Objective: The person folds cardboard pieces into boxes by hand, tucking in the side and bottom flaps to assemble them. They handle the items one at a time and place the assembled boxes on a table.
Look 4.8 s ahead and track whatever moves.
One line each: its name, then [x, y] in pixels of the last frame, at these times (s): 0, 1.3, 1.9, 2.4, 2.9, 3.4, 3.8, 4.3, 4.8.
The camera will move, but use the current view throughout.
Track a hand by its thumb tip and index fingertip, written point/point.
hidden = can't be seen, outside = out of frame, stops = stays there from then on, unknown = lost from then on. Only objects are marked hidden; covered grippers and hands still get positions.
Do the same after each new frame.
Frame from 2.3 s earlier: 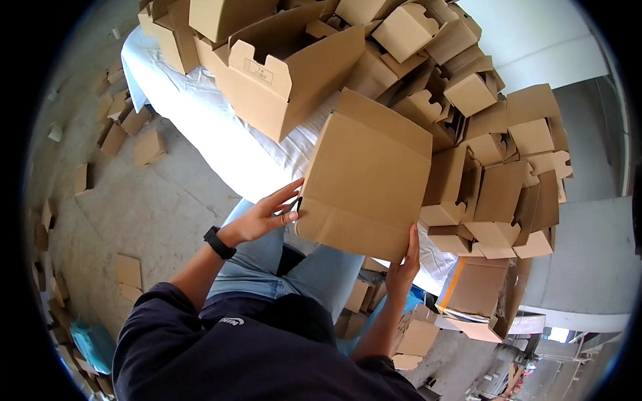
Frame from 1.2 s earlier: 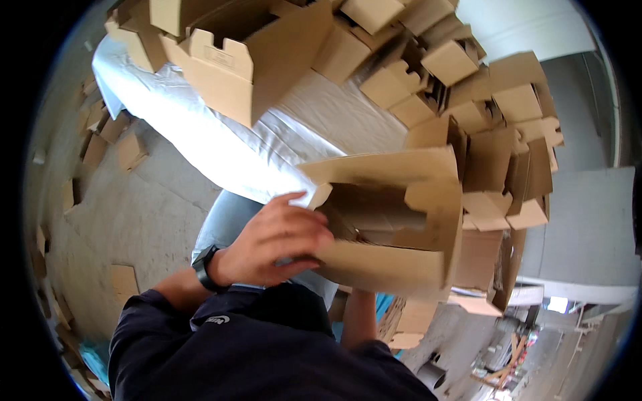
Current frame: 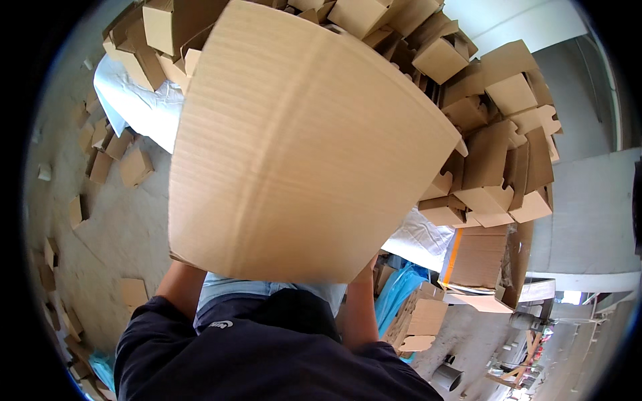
brown cardboard box: [301, 150] [351, 152] [337, 140] [334, 140] [340, 171] [341, 168] [338, 170] [293, 158] [248, 178]
left hand: [223, 181]/[237, 174] [288, 167]/[293, 132] [278, 153]/[280, 133] [270, 156]/[276, 143] [258, 192]/[262, 154] [276, 176]/[281, 135] [271, 177]/[280, 146] [198, 163]/[207, 146] [184, 183]/[195, 172]
right hand: [370, 236]/[356, 214] [379, 234]/[373, 222] [382, 233]/[373, 220] [369, 201]/[363, 186] [340, 159]/[327, 150] [358, 181]/[346, 169] [369, 159]/[356, 147] [387, 174]/[373, 156] [384, 182]/[392, 157]

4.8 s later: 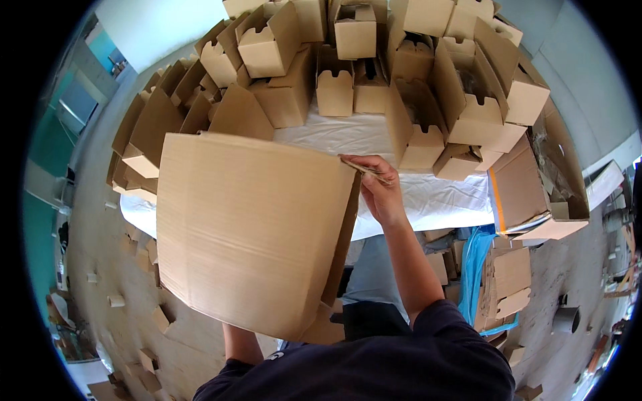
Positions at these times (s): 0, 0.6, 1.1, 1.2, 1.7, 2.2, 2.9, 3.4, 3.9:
brown cardboard box: [259, 233] [275, 200] [315, 194] [322, 187] [322, 164] [315, 146] [319, 141] [327, 152] [321, 154]
left hand: [223, 257]/[229, 246] [228, 246]/[232, 235] [268, 229]/[263, 207] [276, 223]/[271, 196] [292, 201]/[280, 170] [302, 179]/[280, 146] [296, 177]/[279, 152] [300, 185]/[285, 156] [295, 188]/[283, 162]
right hand: [360, 176]/[355, 152] [384, 147]/[366, 139] [347, 138]/[345, 128] [350, 137]/[353, 126] [365, 161]/[367, 136] [346, 162]/[328, 129] [367, 164]/[350, 137] [362, 153]/[354, 134] [322, 125]/[318, 104]

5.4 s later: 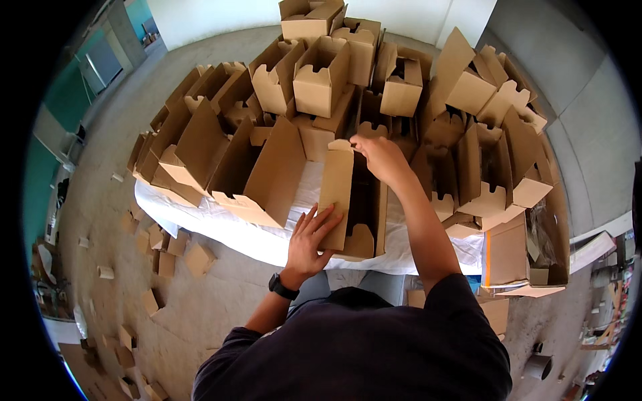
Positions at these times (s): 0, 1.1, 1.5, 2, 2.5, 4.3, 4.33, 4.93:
left hand: [330, 249]/[341, 216] [328, 249]/[337, 214] [328, 249]/[336, 215] [329, 249]/[336, 215] [329, 249]/[336, 214] [335, 255]/[337, 219] [335, 255]/[337, 219] [366, 202]/[353, 161]
right hand: [368, 151]/[354, 140] [383, 146]/[379, 129] [404, 192]/[403, 178] [400, 204]/[398, 187] [375, 209]/[385, 181] [364, 217]/[369, 186] [365, 217]/[370, 186] [387, 210]/[396, 182]

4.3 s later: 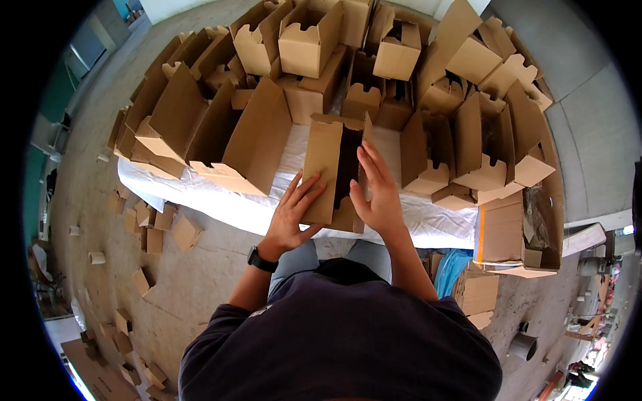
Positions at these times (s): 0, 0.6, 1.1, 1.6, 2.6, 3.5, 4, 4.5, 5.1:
brown cardboard box: [336, 172] [349, 170] [335, 170] [335, 173] stops
left hand: [322, 224]/[324, 186] [356, 168]/[341, 123] [332, 173]/[329, 134] [331, 165]/[328, 135] [329, 228]/[323, 182] [315, 217]/[313, 187] [321, 225]/[314, 185] [331, 232]/[315, 184] [318, 229]/[316, 188]
right hand: [354, 184]/[360, 150] [379, 177]/[389, 147] [333, 177]/[344, 148] [331, 181]/[341, 152] [342, 188]/[346, 152] [338, 191]/[343, 160] [339, 191]/[343, 162] [341, 192]/[350, 161] [336, 196]/[347, 162]

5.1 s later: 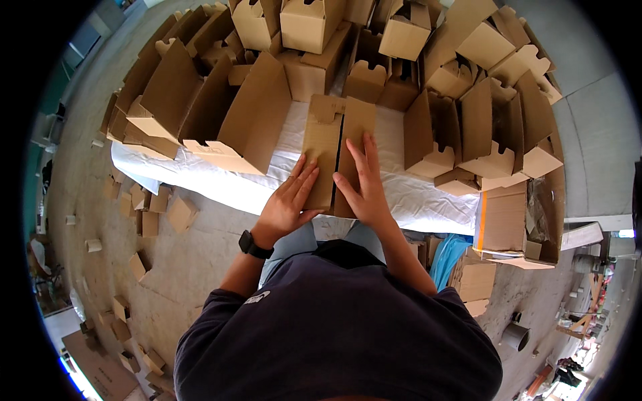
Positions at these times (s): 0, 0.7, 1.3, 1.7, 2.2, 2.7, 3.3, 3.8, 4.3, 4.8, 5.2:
left hand: [317, 211]/[316, 168] [323, 212]/[319, 174] [331, 208]/[318, 169] [333, 211]/[315, 169] [332, 215]/[316, 167] [310, 213]/[313, 171] [333, 216]/[315, 177] [337, 221]/[318, 174] [311, 212]/[313, 177] [327, 218]/[322, 184] [325, 215]/[322, 183]
right hand: [337, 176]/[350, 141] [341, 181]/[350, 147] [343, 181]/[347, 155] [345, 177]/[351, 150] [346, 181]/[359, 149] [335, 183]/[341, 153] [343, 186]/[353, 159] [347, 185]/[358, 156] [341, 187]/[342, 161] [340, 188]/[341, 163] [347, 186]/[356, 159]

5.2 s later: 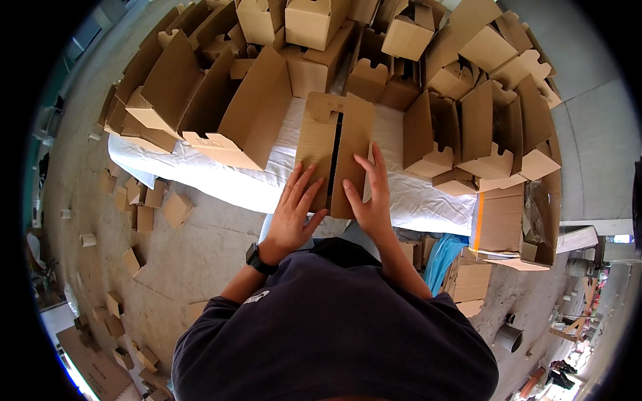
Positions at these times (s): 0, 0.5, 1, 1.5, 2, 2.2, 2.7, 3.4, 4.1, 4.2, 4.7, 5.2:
brown cardboard box: [334, 154] [330, 155] [344, 154] [373, 144] [384, 190] [369, 177] [366, 144] [359, 147] [347, 141] [346, 141] [348, 140] [300, 119]
left hand: [324, 212]/[321, 179] [323, 212]/[306, 170] [309, 196]/[300, 162] [337, 211]/[333, 171] [279, 216]/[253, 145] [315, 204]/[302, 148] [321, 177]/[320, 148] [314, 174]/[312, 140] [311, 172]/[311, 140] unknown
right hand: [347, 184]/[357, 157] [355, 180]/[375, 152] [372, 170]/[401, 125] [419, 170]/[441, 125] [381, 105]/[354, 103] [348, 127]/[334, 132] [363, 132]/[361, 114] [351, 133]/[369, 98] [333, 139]/[345, 103] [334, 138]/[347, 104] [381, 152]/[389, 133] [396, 144]/[385, 141]

